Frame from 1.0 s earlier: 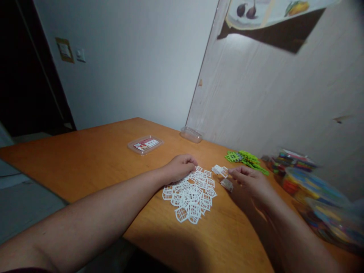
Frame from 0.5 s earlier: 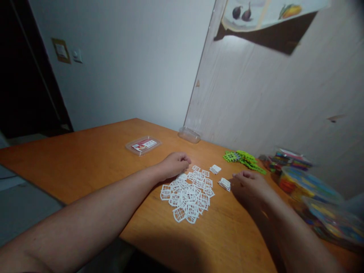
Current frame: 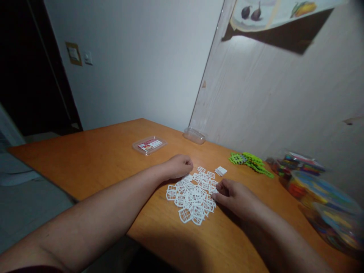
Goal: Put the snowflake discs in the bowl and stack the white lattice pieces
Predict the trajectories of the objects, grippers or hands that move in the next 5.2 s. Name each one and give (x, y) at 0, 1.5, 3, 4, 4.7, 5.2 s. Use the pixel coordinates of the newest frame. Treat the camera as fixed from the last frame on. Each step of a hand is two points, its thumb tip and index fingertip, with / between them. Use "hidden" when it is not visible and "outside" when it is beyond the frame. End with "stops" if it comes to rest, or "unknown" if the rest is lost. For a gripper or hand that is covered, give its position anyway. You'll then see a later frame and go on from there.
white lattice piece: (213, 190) (231, 175) (231, 182) hidden hidden hidden
white lattice piece: hidden (218, 201) (217, 195) (233, 183) hidden hidden
white lattice piece: hidden hidden hidden (206, 185) (225, 173) (233, 182)
left hand: (190, 170)/(191, 172) (206, 167)/(205, 170) (199, 168)/(199, 168) (205, 168)/(201, 175) (204, 170)/(201, 175) (203, 171)/(201, 175)
right hand: (215, 195)/(221, 197) (230, 180)/(231, 180) (217, 198)/(224, 199) (204, 189)/(207, 190) (231, 171)/(234, 180) (239, 177)/(245, 184)

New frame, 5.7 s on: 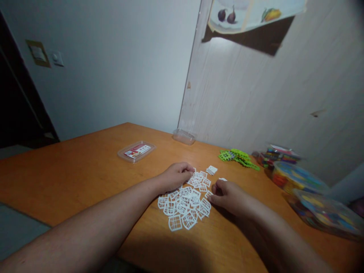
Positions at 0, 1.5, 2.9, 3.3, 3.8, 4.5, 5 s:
white lattice piece: (203, 187) (204, 187) (224, 183) stops
right hand: (211, 198)/(216, 197) (208, 187)/(208, 189) unknown

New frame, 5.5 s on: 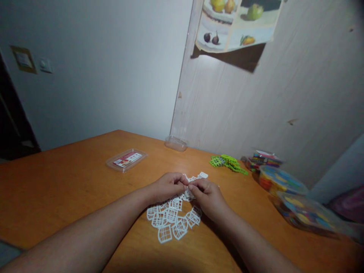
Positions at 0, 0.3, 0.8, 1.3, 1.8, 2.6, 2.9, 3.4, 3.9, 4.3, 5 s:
white lattice piece: (188, 186) (187, 183) (186, 186) (187, 184) (191, 175) (202, 176) hidden hidden hidden hidden hidden
white lattice piece: hidden hidden hidden hidden hidden (183, 180) (184, 180) (184, 180) (202, 174) (202, 176) hidden
left hand: (188, 189)/(187, 189) (189, 186)/(182, 191) (189, 184)/(184, 189) (189, 186)/(185, 191) (187, 178)/(186, 186) (181, 175)/(181, 180) (181, 179)/(182, 178) stops
right hand: (190, 187)/(188, 191) (191, 185)/(188, 185) (191, 193)/(184, 182) (186, 191)/(188, 180) (192, 176)/(192, 170) (205, 174)/(204, 171) (191, 179)/(188, 177) (186, 184)/(188, 182) (201, 168)/(207, 174) (203, 170)/(208, 174) (192, 184)/(191, 182)

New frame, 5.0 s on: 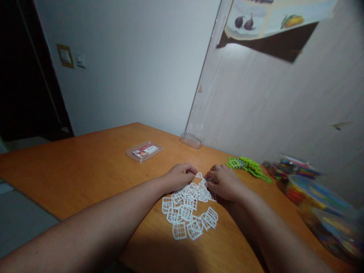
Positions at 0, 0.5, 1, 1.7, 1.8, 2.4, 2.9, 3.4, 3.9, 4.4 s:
white lattice piece: (205, 182) (218, 167) (218, 173) (217, 172) (217, 172) (216, 171) (216, 171) (224, 165) (226, 210) (215, 212)
right hand: (207, 183)/(206, 180) (218, 166)/(223, 169) (220, 171)/(224, 176) (215, 176)/(221, 178) (216, 176)/(221, 178) (216, 170)/(221, 171) (214, 172)/(220, 172) (220, 163)/(228, 166) (226, 205)/(231, 208) (215, 219)/(219, 218)

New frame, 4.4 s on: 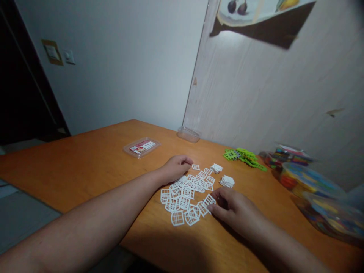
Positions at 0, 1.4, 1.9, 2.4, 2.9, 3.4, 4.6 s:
white lattice piece: (211, 200) (210, 204) (223, 198) (223, 196) (222, 198) hidden hidden
white lattice piece: (202, 208) (202, 208) (202, 208) (202, 208) (202, 208) (209, 208) (223, 196)
right hand: (211, 206)/(216, 206) (213, 209)/(216, 211) (228, 195)/(235, 202) (223, 201)/(232, 205) (217, 204)/(217, 200) (207, 214)/(211, 210) (226, 189)/(232, 197)

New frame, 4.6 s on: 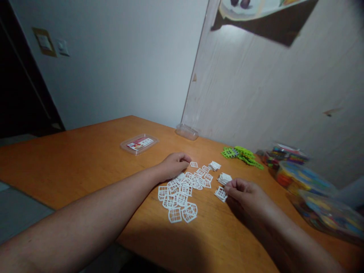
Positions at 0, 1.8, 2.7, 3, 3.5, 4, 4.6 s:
white lattice piece: (189, 212) (215, 194) hidden hidden hidden hidden hidden
white lattice piece: hidden (195, 199) (218, 191) (222, 193) hidden hidden hidden
white lattice piece: hidden hidden (206, 183) (206, 183) (205, 183) (205, 182) (221, 193)
right hand: (224, 187)/(230, 194) (218, 190)/(216, 193) (219, 187)/(225, 193) (227, 185)/(232, 191) (205, 186)/(205, 182) (207, 183)/(208, 187) (229, 193)/(230, 199)

